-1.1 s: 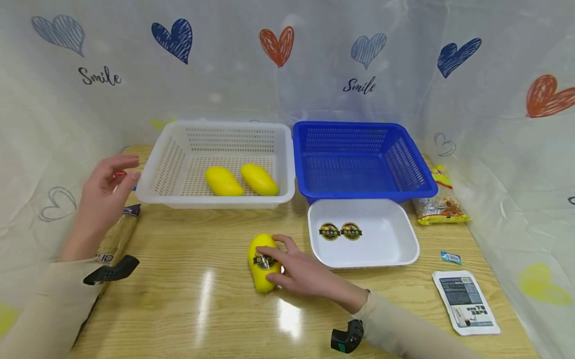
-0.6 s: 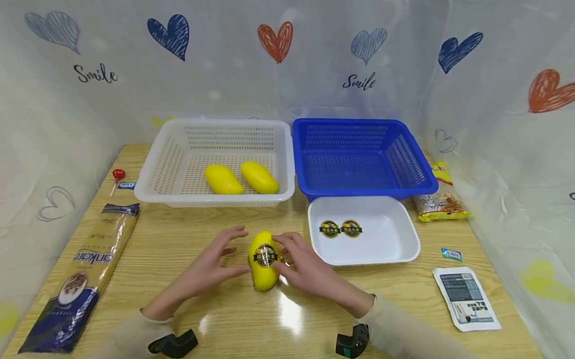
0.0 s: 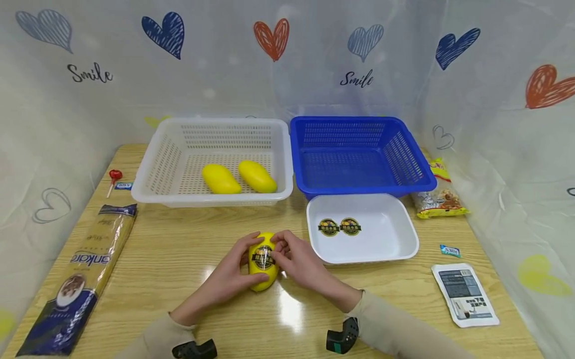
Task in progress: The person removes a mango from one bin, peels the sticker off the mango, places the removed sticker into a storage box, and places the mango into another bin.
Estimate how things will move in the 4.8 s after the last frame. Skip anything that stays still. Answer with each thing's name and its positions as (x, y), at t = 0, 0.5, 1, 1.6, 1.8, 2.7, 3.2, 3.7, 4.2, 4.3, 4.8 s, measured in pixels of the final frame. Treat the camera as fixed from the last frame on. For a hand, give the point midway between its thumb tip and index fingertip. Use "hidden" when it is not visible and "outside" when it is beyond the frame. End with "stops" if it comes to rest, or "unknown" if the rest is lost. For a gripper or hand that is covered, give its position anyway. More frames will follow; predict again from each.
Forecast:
yellow mango: (262, 261) (264, 260) (265, 260) (265, 259) (266, 259) (266, 259) (269, 256) (268, 254) (265, 254) (265, 256) (259, 223)
round black and gold sticker: (263, 258) (265, 257) (333, 216) (370, 224) stops
left hand: (265, 258) (267, 255) (265, 255) (265, 255) (265, 255) (268, 255) (266, 250) (182, 184) (142, 170) stops
right hand: (269, 248) (266, 251) (333, 215) (368, 223) (370, 224) (360, 224) (309, 234) (265, 259) (258, 261) (257, 263) (252, 218)

